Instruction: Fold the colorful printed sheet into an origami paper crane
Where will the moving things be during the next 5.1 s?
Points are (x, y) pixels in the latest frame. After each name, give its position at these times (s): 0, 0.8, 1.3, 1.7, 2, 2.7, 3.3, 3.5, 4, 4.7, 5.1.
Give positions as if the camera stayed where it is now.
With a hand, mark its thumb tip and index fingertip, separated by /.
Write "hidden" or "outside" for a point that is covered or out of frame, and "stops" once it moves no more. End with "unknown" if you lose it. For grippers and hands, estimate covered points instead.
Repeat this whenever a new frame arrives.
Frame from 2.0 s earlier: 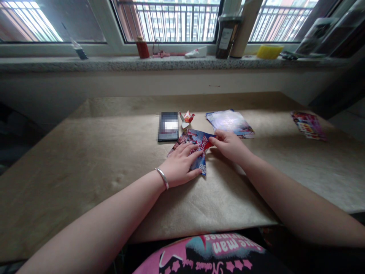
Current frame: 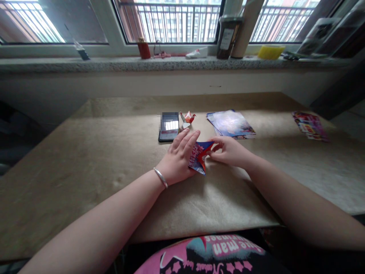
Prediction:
colorful printed paper sheet: (198, 155) (196, 148) (195, 146) (193, 143) (194, 147) (197, 139) (199, 139) (199, 138) (200, 139) (201, 142) (201, 143)
left hand: (201, 165)/(201, 134) (201, 159)/(197, 133) (202, 154)/(195, 144) (199, 148)/(191, 147) (201, 151)/(195, 147) (198, 147)/(197, 145) (200, 150)/(200, 147) (198, 150)/(199, 148) (197, 149)/(198, 147) (196, 149)/(197, 147) (198, 150)/(198, 151)
right hand: (209, 154)/(203, 152) (207, 148)/(207, 148) (204, 147)/(205, 147) (199, 153)/(203, 144) (202, 151)/(202, 149) (208, 147)/(207, 147) (208, 149)/(207, 150) stops

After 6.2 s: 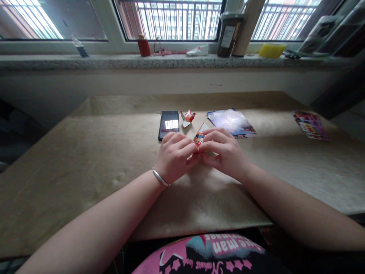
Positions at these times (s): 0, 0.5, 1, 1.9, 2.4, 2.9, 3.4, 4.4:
left hand: (198, 152)/(194, 155) (198, 152)/(195, 155) (196, 152)/(194, 155) (194, 150)/(193, 151) (189, 144)/(189, 144) (188, 142)/(189, 141) (185, 138)/(186, 136) (192, 148)/(197, 143)
right hand: (203, 152)/(200, 153) (205, 150)/(203, 153) (207, 148)/(204, 151) (209, 147)/(207, 148) (215, 142)/(213, 144) (214, 143)/(213, 145) (212, 147)/(212, 149) (210, 143)/(209, 141)

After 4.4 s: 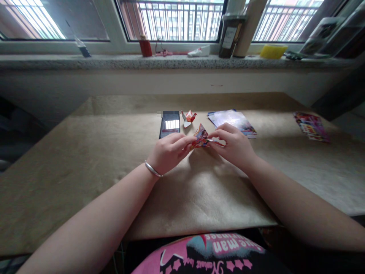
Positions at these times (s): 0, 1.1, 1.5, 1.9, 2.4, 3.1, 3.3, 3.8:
colorful printed paper sheet: (201, 138) (195, 148) (196, 149) (196, 146) stops
left hand: (191, 146)/(196, 141) (185, 144)/(179, 147) (196, 158)/(193, 157) (196, 167)/(202, 159) (199, 168)/(204, 157) (202, 173)/(203, 154) stops
right hand: (209, 142)/(208, 140) (210, 157)/(210, 159) (211, 156)/(210, 158) (212, 154)/(209, 156) (209, 152)/(206, 154) (213, 154)/(209, 154) (211, 152)/(209, 153) (207, 148)/(206, 150)

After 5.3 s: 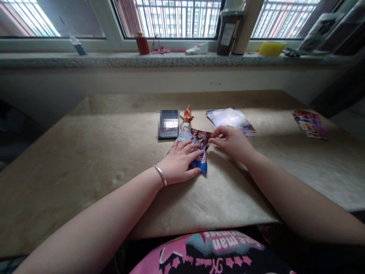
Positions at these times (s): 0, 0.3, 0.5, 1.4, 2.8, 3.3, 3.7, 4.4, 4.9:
colorful printed paper sheet: (196, 145) (197, 147) (198, 148) (197, 152) (194, 141) (191, 143) (190, 144) (195, 141) (199, 136)
left hand: (201, 170)/(204, 152) (200, 171)/(200, 147) (200, 171)/(200, 144) (200, 173)/(199, 133) (198, 152)/(194, 129) (199, 150)/(193, 140) (199, 149)/(196, 140) (199, 147)/(198, 142) (197, 145)/(198, 144)
right hand: (210, 140)/(213, 140) (209, 143)/(213, 142) (208, 146)/(211, 137) (208, 151)/(210, 152) (205, 144)/(206, 143) (204, 149)/(201, 142) (206, 145)/(202, 143) (208, 144)/(207, 144) (209, 146)/(207, 146)

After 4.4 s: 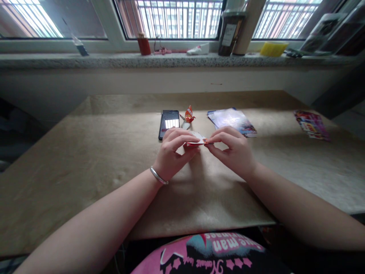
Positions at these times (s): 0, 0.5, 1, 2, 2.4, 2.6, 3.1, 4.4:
left hand: (199, 148)/(199, 143) (198, 146)/(198, 145) (198, 147)/(198, 145) (197, 148)/(196, 149) (197, 148)/(196, 148) (198, 150)/(197, 151) (199, 151)/(197, 153) (198, 148)/(196, 148)
right hand: (209, 145)/(207, 145) (209, 147)/(207, 146) (209, 147)/(208, 147) (209, 148)/(207, 150) (207, 148)/(206, 150) (205, 150)/(203, 152) (204, 153)/(202, 154) (210, 147)/(209, 148)

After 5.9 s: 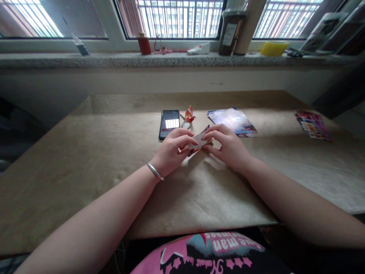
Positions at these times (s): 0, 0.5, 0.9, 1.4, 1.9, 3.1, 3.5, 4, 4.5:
colorful printed paper sheet: (199, 141) (201, 140) (199, 139) (196, 148) (196, 150) (193, 146) (193, 145) stops
left hand: (189, 146)/(197, 147) (191, 145)/(200, 142) (192, 143)/(197, 135) (192, 148)/(189, 151) (194, 161)/(199, 154) (196, 169)/(203, 171) (197, 170)/(205, 172) (197, 172)/(204, 175) (198, 168)/(205, 165)
right hand: (207, 145)/(204, 141) (210, 142)/(207, 138) (210, 145)/(208, 146) (212, 159)/(210, 160) (213, 157)/(212, 159) (210, 156)/(207, 157) (211, 152)/(209, 154) (209, 155)/(208, 155) (210, 150)/(210, 151)

